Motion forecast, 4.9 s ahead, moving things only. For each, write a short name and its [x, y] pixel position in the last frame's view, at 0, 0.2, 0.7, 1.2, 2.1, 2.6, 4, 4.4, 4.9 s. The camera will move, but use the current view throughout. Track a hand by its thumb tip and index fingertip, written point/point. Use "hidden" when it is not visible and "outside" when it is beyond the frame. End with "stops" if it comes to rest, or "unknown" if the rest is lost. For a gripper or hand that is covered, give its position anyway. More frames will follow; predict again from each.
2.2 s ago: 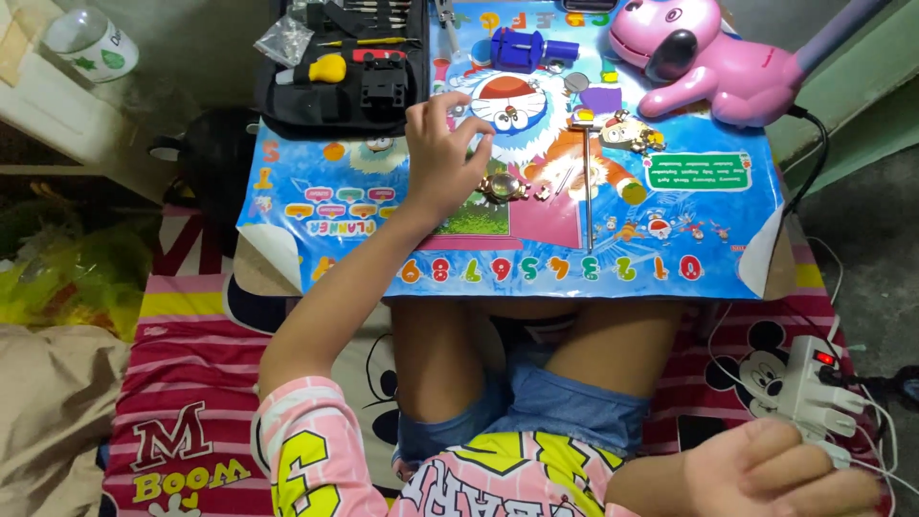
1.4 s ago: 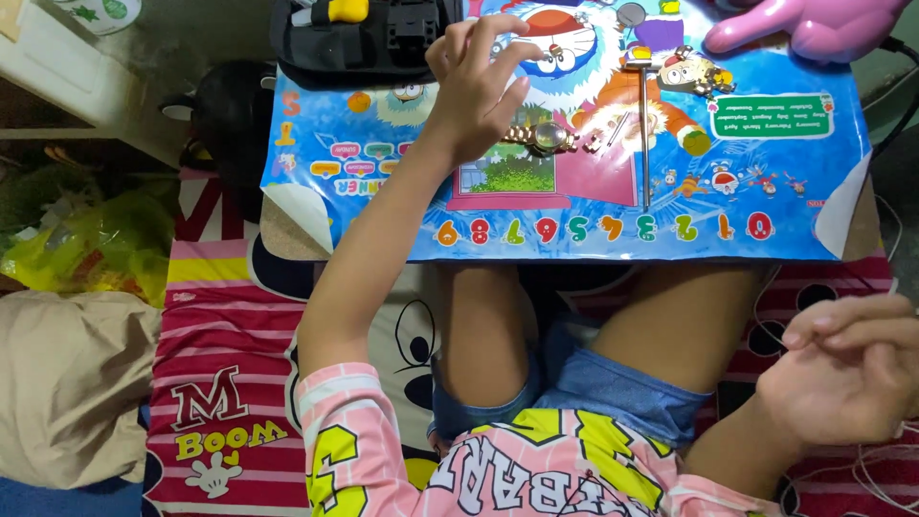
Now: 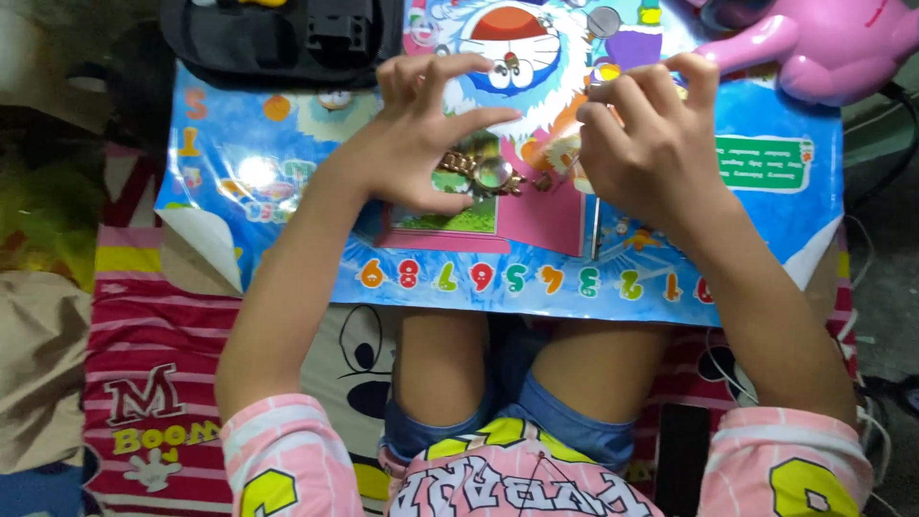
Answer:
gold wristwatch: [491, 174] [491, 174] [495, 176] [491, 178] [457, 83] [483, 135] [513, 167] [518, 167] [509, 172]
left hand: [455, 192]/[511, 119] [465, 196]/[492, 145] [495, 200]/[502, 164] [495, 198]/[508, 167] [478, 118]/[455, 57] [501, 168]/[504, 113] [540, 181]/[548, 149] [540, 177]/[544, 154] [536, 178]/[537, 168]
right hand: [593, 112]/[587, 110] [590, 115]/[591, 123] [569, 130]/[573, 135] [562, 144]/[564, 144] [557, 159]/[555, 155] [544, 173]/[544, 142] [559, 148]/[555, 129] [555, 148]/[564, 121] [540, 168]/[530, 158]

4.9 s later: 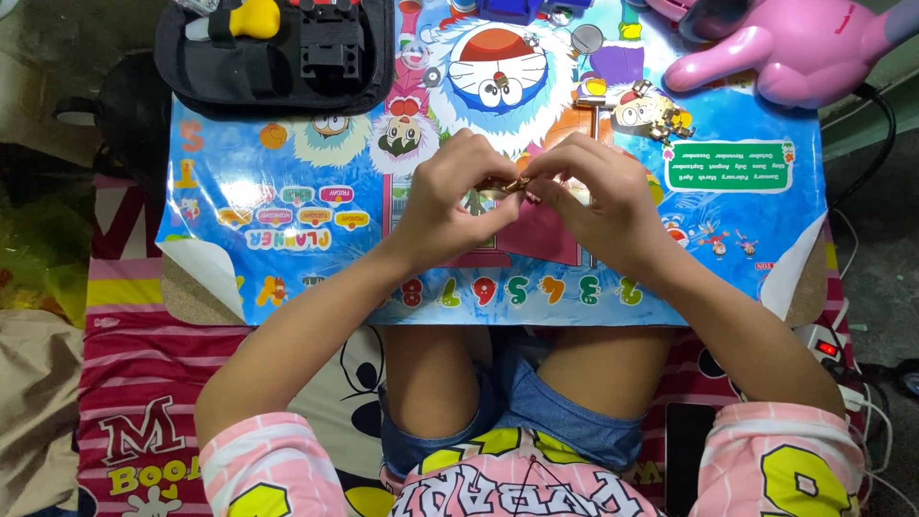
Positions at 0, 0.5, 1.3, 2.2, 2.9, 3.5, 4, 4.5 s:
gold wristwatch: [500, 185] [502, 191] [447, 132] [474, 178] [476, 180] [480, 182] [473, 166] [479, 178]
thin metal pin punch: hidden hidden [563, 184] hidden [537, 201] [534, 196] [517, 184] hidden
left hand: [526, 190]/[526, 181] [531, 191]/[527, 191] [467, 134]/[460, 128] [477, 155]/[498, 167] [483, 158]/[503, 173] [488, 159]/[505, 178] [498, 168]/[498, 177] [510, 189]/[497, 197]
right hand: [529, 180]/[519, 171] [532, 181]/[523, 184] [574, 178]/[563, 163] [557, 190]/[534, 177] [533, 205]/[557, 200] [533, 201]/[560, 192] [536, 190]/[521, 185] [513, 203]/[516, 198]

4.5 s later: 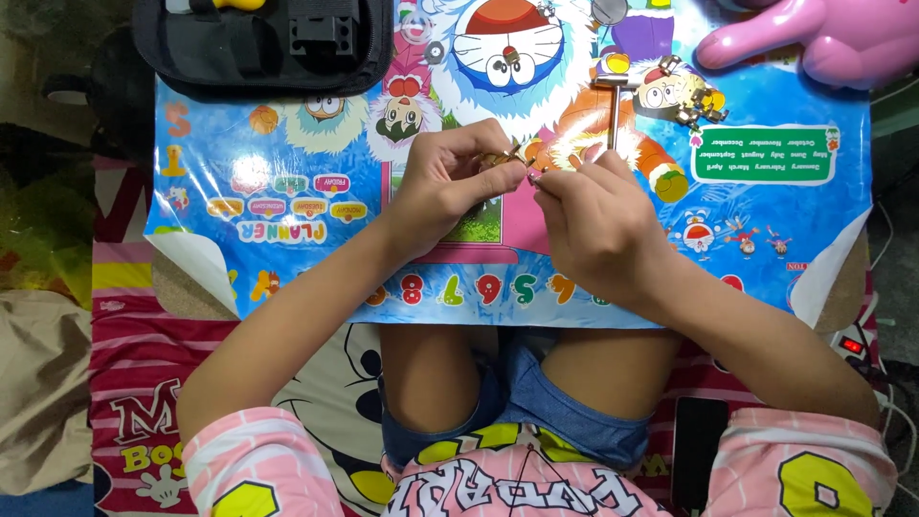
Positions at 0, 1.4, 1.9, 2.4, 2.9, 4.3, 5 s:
gold wristwatch: [492, 162] [524, 191] [508, 176] [491, 160] [447, 103] [404, 69] [398, 74]
thin metal pin punch: hidden [607, 185] [596, 198] [675, 61] [667, 53] [570, 86] [566, 83]
left hand: [527, 174]/[513, 184] [563, 190]/[549, 185] [563, 182]/[542, 178] [527, 152]/[517, 149] [466, 94]/[478, 102] [401, 55]/[394, 43] [423, 77]/[408, 78]
right hand: [530, 189]/[533, 183] [546, 175]/[596, 198] [553, 170]/[585, 203] [606, 121]/[663, 99] [604, 88]/[660, 89] [557, 67]/[562, 77] [561, 63]/[573, 98]

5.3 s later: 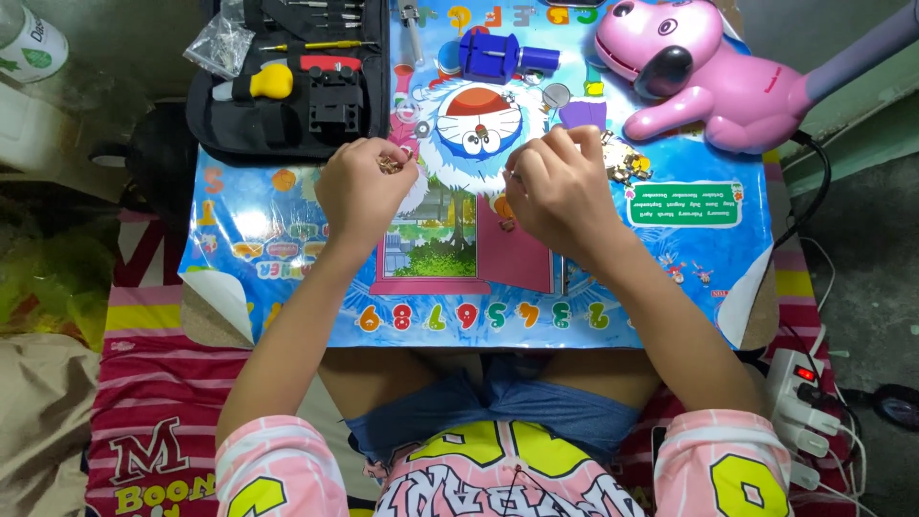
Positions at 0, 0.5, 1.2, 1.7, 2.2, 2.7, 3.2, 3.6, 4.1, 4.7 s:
gold wristwatch: [389, 162] [404, 178] [439, 217] [416, 179] [438, 181] [422, 151] [424, 160] [458, 190] [449, 184] [437, 175]
left hand: [415, 163]/[401, 167] [438, 172]/[429, 173] [473, 224]/[470, 220] [438, 183]/[448, 176] [452, 182]/[453, 164] [415, 147]/[414, 138] [424, 146]/[420, 138] [475, 193]/[471, 174] [455, 180]/[431, 173] [433, 170]/[414, 175]
right hand: [516, 159]/[518, 180] [499, 184]/[506, 194] [474, 217]/[486, 223] [482, 203]/[495, 211] [485, 198]/[488, 210] [527, 193]/[534, 203] [533, 199]/[542, 197] [481, 208]/[504, 206] [476, 209]/[509, 202] [475, 197]/[507, 189]

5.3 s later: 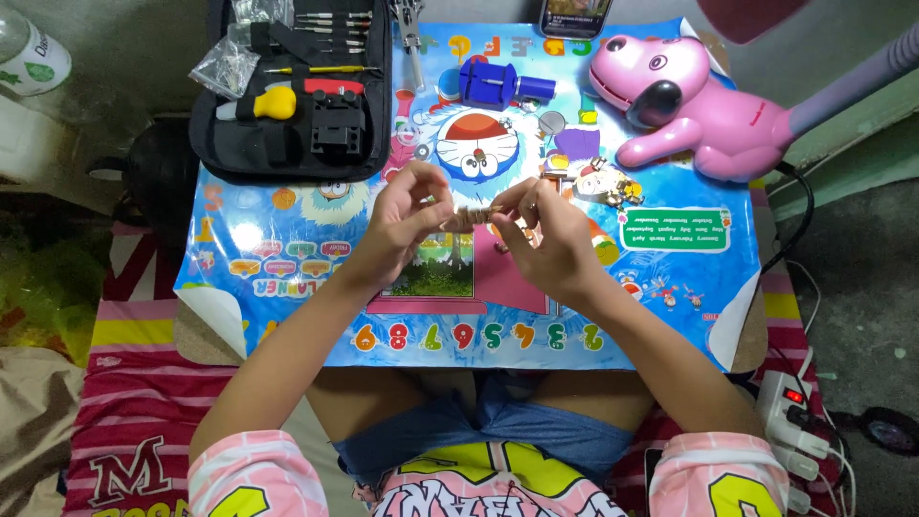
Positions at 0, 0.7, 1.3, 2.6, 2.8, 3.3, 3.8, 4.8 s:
gold wristwatch: [467, 217] [451, 220] [453, 215] [445, 217] stops
thin metal pin punch: [537, 198] [524, 206] [530, 190] [527, 190] [526, 190] [551, 168] hidden hidden
left hand: [447, 203]/[438, 186] [479, 230]/[480, 223] [479, 225]/[478, 212] [475, 221]/[474, 210] [476, 219]/[477, 212] [472, 215]/[472, 210] stops
right hand: [493, 212]/[524, 228] [490, 216]/[520, 227] [490, 210]/[519, 220] [486, 213]/[521, 220] [486, 209]/[519, 220] [525, 182]/[551, 201] [569, 154]/[581, 172] [529, 206]/[532, 201]

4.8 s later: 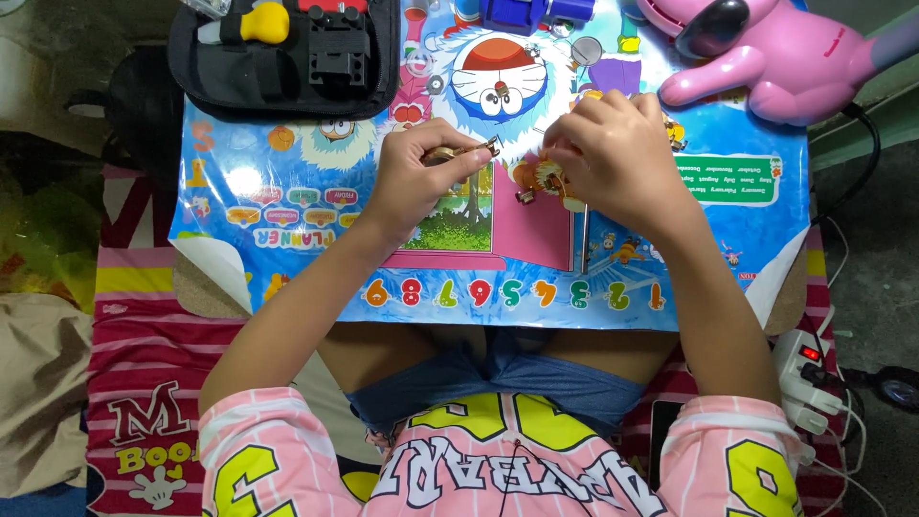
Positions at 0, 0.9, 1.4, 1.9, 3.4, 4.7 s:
gold wristwatch: [451, 154] [460, 171] [459, 173] [458, 173] [461, 173] [427, 135]
left hand: [482, 156]/[486, 154] [491, 180]/[496, 169] [496, 190]/[496, 169] [496, 185]/[497, 166] [497, 184]/[498, 169] [448, 133]/[456, 123]
right hand: [550, 148]/[554, 143] [515, 170]/[505, 162] [515, 171]/[505, 163] [514, 168]/[504, 163] [509, 168]/[504, 165] [529, 134]/[529, 128]

